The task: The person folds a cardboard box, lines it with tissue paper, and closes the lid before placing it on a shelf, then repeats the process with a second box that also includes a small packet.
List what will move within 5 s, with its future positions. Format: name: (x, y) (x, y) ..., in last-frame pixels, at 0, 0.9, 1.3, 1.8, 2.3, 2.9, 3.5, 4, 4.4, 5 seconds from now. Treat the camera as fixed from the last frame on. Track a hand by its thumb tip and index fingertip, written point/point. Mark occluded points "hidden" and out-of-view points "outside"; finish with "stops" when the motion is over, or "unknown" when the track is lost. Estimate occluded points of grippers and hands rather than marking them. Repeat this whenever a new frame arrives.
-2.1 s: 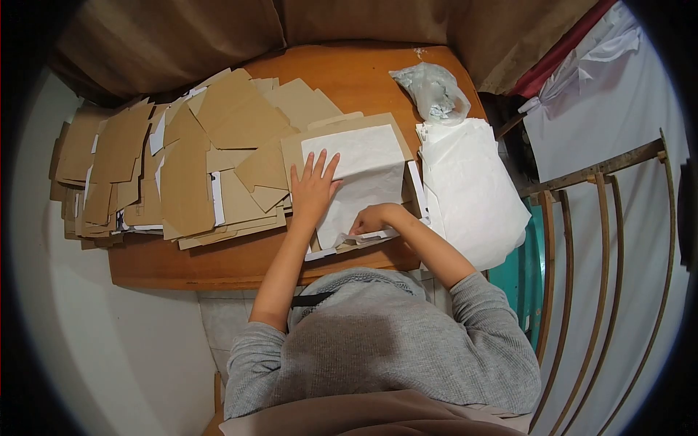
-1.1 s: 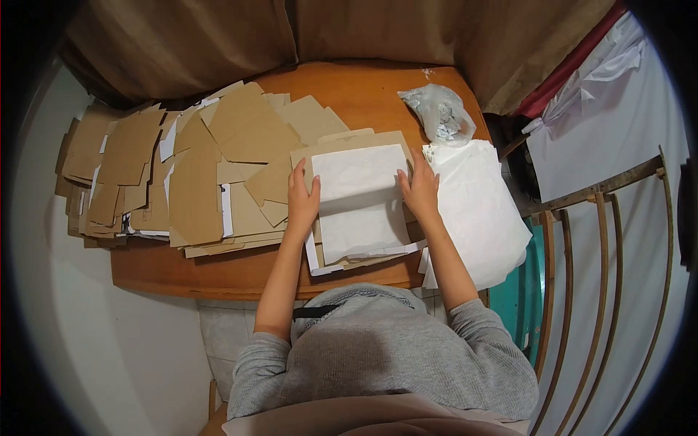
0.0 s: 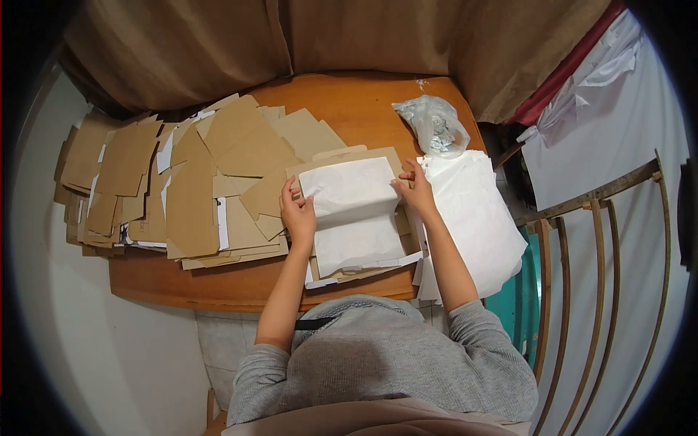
white shoebox with black stars: (351, 217) (354, 215) (357, 224) (370, 211) (372, 203) (369, 203) (370, 201) (353, 217) (356, 212) (367, 213)
white tissue paper sheet: (352, 216) (353, 217) (355, 225) (355, 212) (351, 208) (351, 208) (351, 208) (351, 208) (356, 210) (366, 211)
small silica gel packet: hidden hidden hidden hidden hidden (438, 137) (408, 184) (354, 235) stops
left hand: (311, 199)/(293, 178) (348, 214)/(341, 184) (346, 215)/(343, 189) (397, 193)/(396, 168) (433, 168)/(432, 164) (429, 171)/(429, 166) (400, 183)/(401, 175) (306, 208)/(295, 197) (309, 197)/(287, 180) (332, 173)/(295, 143)
right hand: (394, 182)/(409, 161) (371, 211)/(362, 179) (370, 210)/(364, 186) (419, 195)/(424, 171) (440, 153)/(439, 146) (430, 144)/(431, 142) (411, 189)/(411, 185) (404, 176)/(409, 161) (412, 176)/(420, 163) (433, 171)/(439, 159)

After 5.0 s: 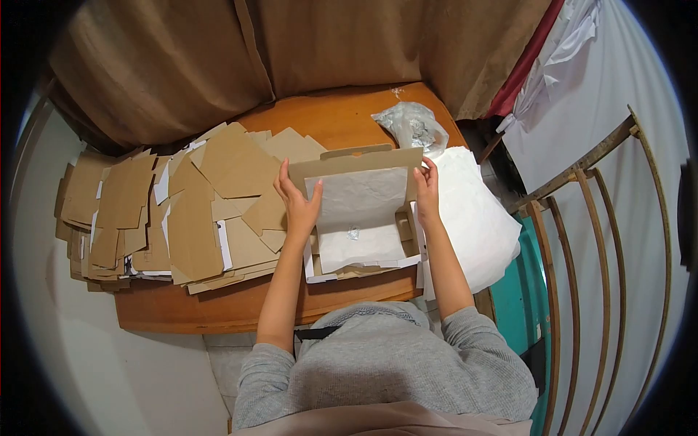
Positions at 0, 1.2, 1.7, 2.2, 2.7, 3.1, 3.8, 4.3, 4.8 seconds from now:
white shoebox with black stars: (359, 215) (367, 238) stops
left hand: (321, 182)/(284, 158) (347, 270)/(337, 259) (347, 275)/(340, 266) (346, 278)/(346, 270) (351, 277)/(353, 271) (358, 280)/(357, 271) (359, 279)/(357, 271) (365, 275)/(359, 268) (365, 275)/(360, 271)
right hand: (415, 168)/(419, 156) (410, 248)/(419, 233) (401, 266)/(402, 254) (399, 267)/(397, 259) (397, 268)/(395, 261) (397, 271)/(394, 265) (395, 269)/(393, 258) (384, 271)/(380, 264) (382, 272)/(380, 258)

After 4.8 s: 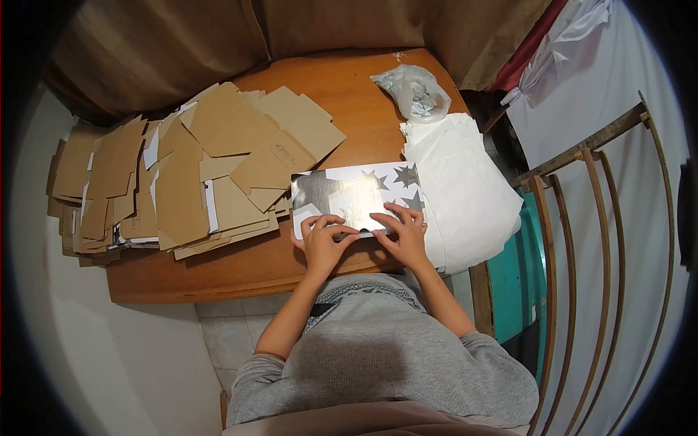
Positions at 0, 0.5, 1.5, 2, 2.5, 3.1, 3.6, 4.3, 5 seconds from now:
white shoebox with black stars: (357, 201) (357, 201) (357, 200) (356, 199) (356, 199) (356, 199) (363, 188) (339, 179) (331, 223)
left hand: (357, 238)/(352, 234) (357, 237)/(353, 233) (357, 240)/(355, 233) (355, 240)/(357, 232) (346, 239)/(349, 224) (310, 232)/(285, 219) (320, 227)/(289, 200) (305, 207)/(274, 197) (299, 250)/(274, 228)
right hand: (375, 236)/(374, 220) (376, 235)/(376, 218) (371, 236)/(370, 224) (389, 234)/(374, 222) (387, 233)/(378, 220) (422, 190)/(427, 177) (426, 200)/(429, 183) (399, 225)/(413, 192) (396, 238)/(377, 198)

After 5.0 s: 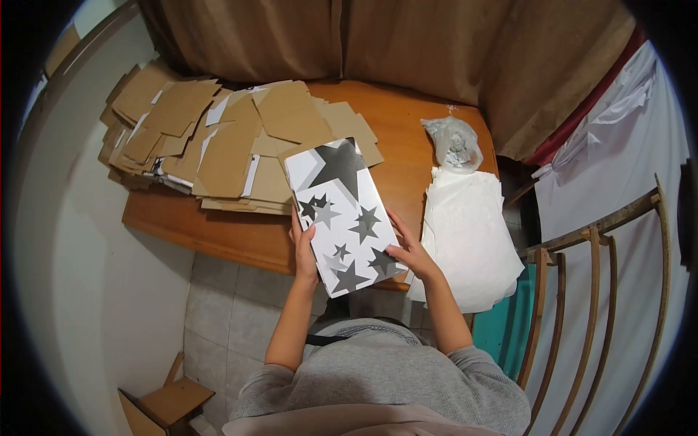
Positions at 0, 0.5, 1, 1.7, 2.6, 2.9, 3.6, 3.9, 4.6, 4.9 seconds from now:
white shoebox with black stars: (344, 216) (301, 264) (203, 319) (72, 314) hidden hidden hidden hidden hidden hidden
left hand: (310, 226)/(298, 205) (302, 316)/(263, 287) (221, 359)/(187, 342) (118, 369)/(83, 349) unknown
right hand: (391, 244)/(388, 211) (351, 283)/(343, 248) (263, 333)/(241, 283) (115, 340)/(95, 277) unknown

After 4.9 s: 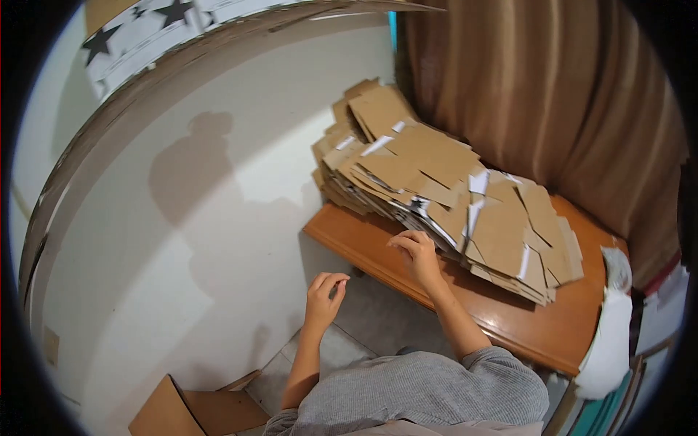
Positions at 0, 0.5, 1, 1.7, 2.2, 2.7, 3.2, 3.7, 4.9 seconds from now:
plain brown cardboard box: (549, 234) (549, 234) (549, 234) (551, 242) (559, 252) (555, 269) (569, 283) (572, 284) (571, 299)
left hand: (343, 282)/(346, 278) (480, 324)/(480, 321) (524, 306)/(523, 304) (530, 277)/(531, 276) (548, 253)/(542, 260) (562, 271)/(559, 270) (580, 286)/(577, 274) (580, 286)/(575, 274) (583, 287)/(580, 262)
right hand: (397, 248)/(391, 245) (525, 306)/(523, 303) (550, 294)/(551, 287) (546, 282)/(550, 274) (566, 287)/(569, 278) (568, 315)/(582, 293) (588, 319)/(597, 295) (591, 319)/(607, 298) (595, 323)/(596, 318)

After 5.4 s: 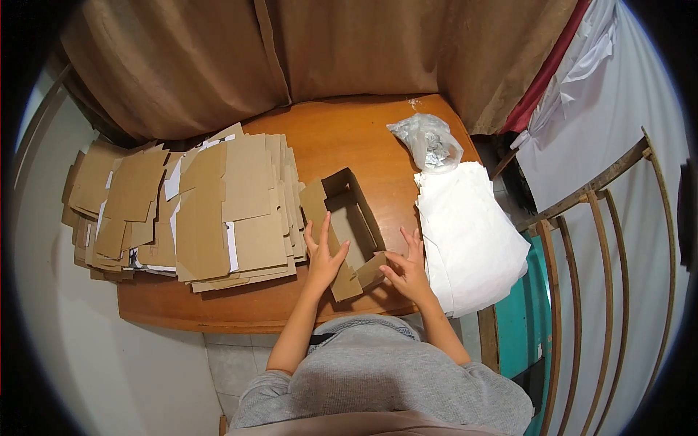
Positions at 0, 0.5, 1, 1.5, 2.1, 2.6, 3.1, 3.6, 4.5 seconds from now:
plain brown cardboard box: (345, 233) (348, 236) (351, 235) (346, 233) (350, 235) (351, 227) (355, 236) stops
left hand: (348, 244)/(328, 214) (344, 242)/(329, 214) (346, 245)/(332, 216) (345, 245)/(332, 217) (347, 249)/(334, 220) (350, 251)/(338, 222) (351, 249)/(340, 223) (352, 249)/(346, 227) (350, 248)/(343, 231)
right hand: (381, 268)/(384, 258) (393, 261)/(393, 268) (389, 275)/(388, 255) (379, 255)/(370, 247) (352, 202)/(345, 190) (346, 198)/(332, 173) (360, 233)/(352, 220) (399, 279)/(373, 273) (373, 285)/(375, 274)

